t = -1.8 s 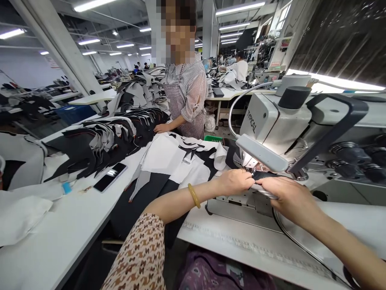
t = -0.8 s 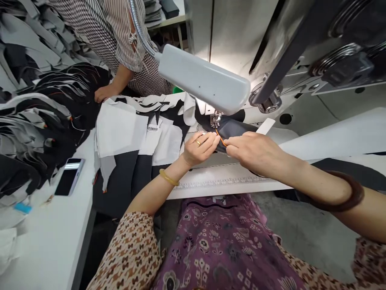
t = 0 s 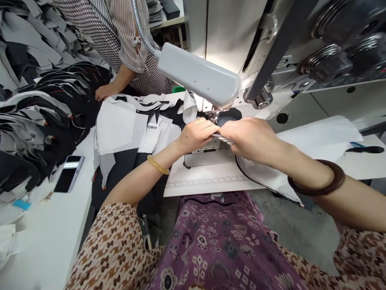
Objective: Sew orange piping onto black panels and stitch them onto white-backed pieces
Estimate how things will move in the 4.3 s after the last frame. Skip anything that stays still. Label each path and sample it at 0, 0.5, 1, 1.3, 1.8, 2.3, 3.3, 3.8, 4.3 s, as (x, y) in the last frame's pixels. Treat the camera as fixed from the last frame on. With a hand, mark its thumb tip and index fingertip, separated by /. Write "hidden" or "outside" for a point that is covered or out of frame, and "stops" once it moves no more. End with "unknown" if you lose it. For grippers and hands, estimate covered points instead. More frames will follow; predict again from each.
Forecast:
black white-backed panel with orange piping: (232, 125) (232, 129) (242, 139) (245, 143) (236, 131) (230, 125) (233, 124) (229, 122) (226, 125)
left hand: (216, 132)/(217, 132) (211, 136)/(216, 134) (214, 141)/(213, 143) (219, 141)/(218, 139) (219, 138)/(213, 143) (218, 139)/(216, 140) (211, 135)/(219, 131) (218, 134)/(211, 133) (213, 140)/(219, 138)
right hand: (233, 139)/(230, 142) (227, 144)/(227, 151) (231, 166)/(230, 163) (239, 163)/(240, 162) (254, 159)/(248, 154) (253, 150)/(239, 152) (241, 144)/(238, 150) (240, 136)/(234, 137) (229, 147)/(229, 156)

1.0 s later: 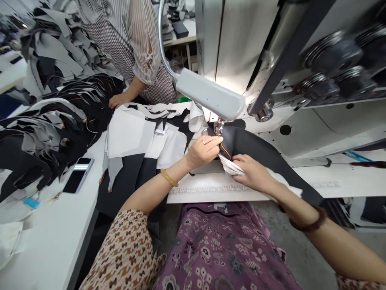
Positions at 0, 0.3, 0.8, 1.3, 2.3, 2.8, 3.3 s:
black white-backed panel with orange piping: (246, 149) (249, 153) (240, 141) (234, 135) (237, 134) (233, 132) (231, 135)
left hand: (219, 149)/(218, 151) (224, 149)/(222, 148) (223, 147)/(218, 151) (223, 148)/(221, 148) (217, 144)/(224, 140) (223, 143)/(216, 142) (218, 149)/(223, 147)
right hand: (235, 175)/(234, 172) (243, 172)/(244, 170) (258, 168)/(252, 164) (257, 159)/(243, 161) (245, 153)/(242, 159) (244, 146)/(238, 146) (233, 156)/(234, 164)

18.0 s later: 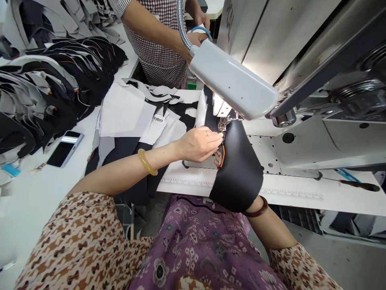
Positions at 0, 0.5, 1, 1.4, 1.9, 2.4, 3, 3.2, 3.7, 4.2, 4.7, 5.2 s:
black white-backed panel with orange piping: (235, 161) (236, 167) (236, 164) (237, 167) (236, 163) (239, 160) (237, 153) (237, 144) (230, 126) (219, 109) (216, 105) (217, 105)
left hand: (216, 148)/(222, 144) (214, 146)/(224, 139) (214, 141)/(222, 134) (207, 142)/(223, 139) (208, 143)/(223, 143) (215, 138)/(222, 136) (217, 142)/(220, 142) (216, 139)/(221, 140) (198, 124)/(204, 125) (190, 129)/(194, 127) (126, 144)/(126, 139) (161, 137)/(165, 135)

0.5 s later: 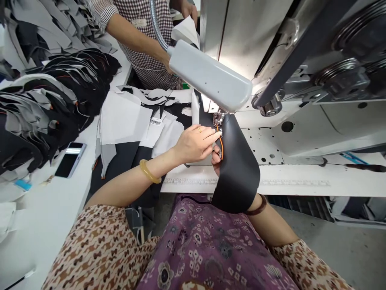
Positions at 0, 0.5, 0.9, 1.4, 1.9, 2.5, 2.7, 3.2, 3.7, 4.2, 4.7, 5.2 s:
black white-backed panel with orange piping: (235, 161) (235, 158) (236, 161) (235, 158) (237, 154) (235, 147) (234, 139) (226, 121) (213, 105) (211, 102) (211, 102) (218, 102)
left hand: (210, 143)/(220, 135) (210, 138)/(218, 130) (204, 139)/(218, 135) (204, 141)/(219, 139) (211, 135)/(218, 132) (214, 139)/(217, 139) (213, 136)/(218, 136) (193, 123)/(200, 123) (187, 129)/(190, 126) (127, 150)/(126, 145) (159, 139)/(163, 137) (204, 114)/(204, 114)

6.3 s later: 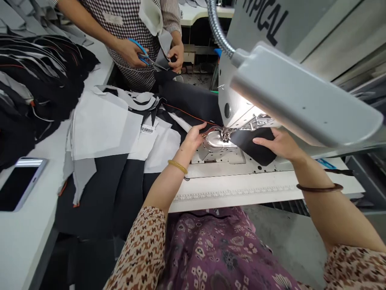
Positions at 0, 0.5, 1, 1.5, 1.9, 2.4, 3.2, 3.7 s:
black white-backed panel with orange piping: (208, 111) (197, 102) (174, 131) (182, 164) stops
slim black-handled tool: (339, 172) (339, 172) (339, 172) (339, 172) (339, 172) (339, 172) (277, 159) (254, 150)
shiny metal bobbin cover: (229, 141) (229, 141) (229, 141) (234, 139) (241, 142) stops
left hand: (206, 124)/(208, 125) (201, 119)/(200, 119) (156, 148)/(155, 144) (171, 191)/(170, 194) (160, 181)/(159, 181) (207, 134)/(207, 126) (209, 175)/(206, 173) (210, 171)/(210, 169)

